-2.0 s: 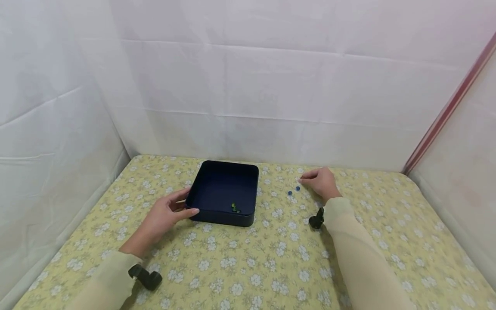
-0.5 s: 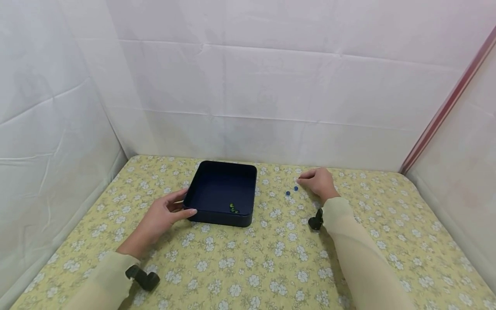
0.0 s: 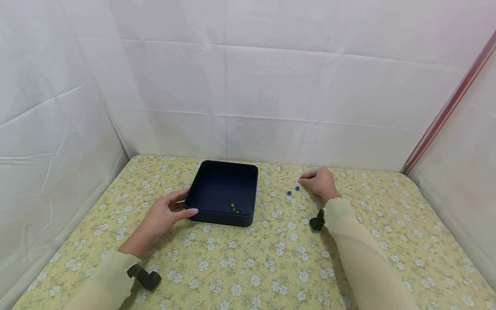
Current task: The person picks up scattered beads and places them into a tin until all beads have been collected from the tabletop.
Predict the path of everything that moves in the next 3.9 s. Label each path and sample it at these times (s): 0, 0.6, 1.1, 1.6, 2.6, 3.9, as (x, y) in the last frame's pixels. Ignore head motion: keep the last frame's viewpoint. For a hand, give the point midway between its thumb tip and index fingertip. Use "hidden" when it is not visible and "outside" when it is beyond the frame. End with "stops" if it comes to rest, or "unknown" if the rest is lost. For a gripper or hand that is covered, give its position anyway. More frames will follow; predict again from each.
small greenish glass bead: hidden hidden (299, 179) (299, 179) (293, 179) (273, 181)
right hand: (292, 180) (292, 179) (292, 179) (292, 178) (286, 179) (267, 181)

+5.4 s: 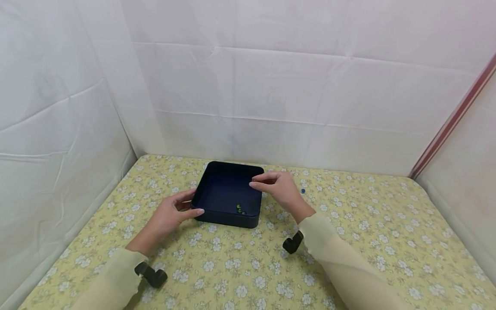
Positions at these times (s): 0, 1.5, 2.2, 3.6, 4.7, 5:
small greenish glass bead: (251, 182) (224, 178) (219, 181) (222, 189) (225, 193) (225, 194)
right hand: (247, 181) (221, 179) (216, 182) (220, 189) stops

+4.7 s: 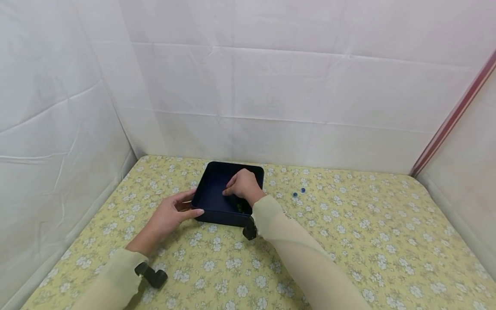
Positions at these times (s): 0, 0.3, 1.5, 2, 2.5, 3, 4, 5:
right hand: (221, 190) (221, 187) (260, 173) (277, 172) (289, 176) (293, 180) (295, 187) (295, 189)

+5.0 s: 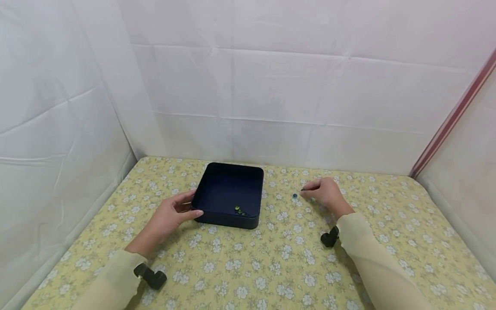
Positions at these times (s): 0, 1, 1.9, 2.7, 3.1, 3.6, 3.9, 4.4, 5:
blue glass bead: (302, 190) (298, 189) (286, 186) (268, 185) (258, 184) (249, 183) (244, 181) (235, 177) (223, 176)
right hand: (294, 190) (290, 189) (278, 187) (262, 185) (252, 185) (243, 184) (239, 182) (231, 179) (219, 178)

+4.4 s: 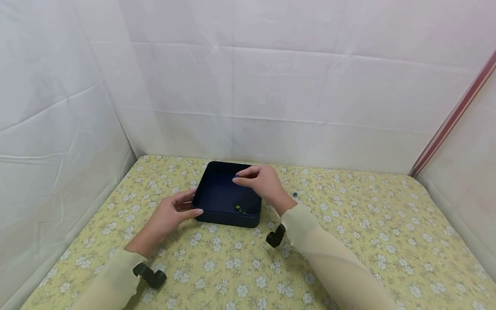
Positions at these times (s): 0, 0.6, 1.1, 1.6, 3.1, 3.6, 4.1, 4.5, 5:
blue glass bead: (236, 177) (224, 175) (220, 177) (220, 182) (225, 192) (229, 199) (229, 199) (229, 199) hidden
right hand: (231, 178) (219, 177) (216, 179) (216, 184) (221, 191) (222, 186) (227, 180) (240, 176) (262, 177)

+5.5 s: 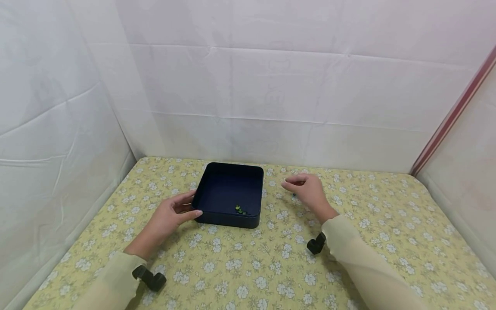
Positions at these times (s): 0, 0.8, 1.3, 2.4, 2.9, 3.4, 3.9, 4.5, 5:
blue glass bead: (295, 195) (294, 195) (294, 195) (295, 195) (295, 195) (295, 195) (295, 194) (291, 192) (280, 190)
right hand: (277, 182) (285, 189) (286, 193) (287, 194) (287, 194) (287, 194) (287, 195) (282, 193) (272, 191)

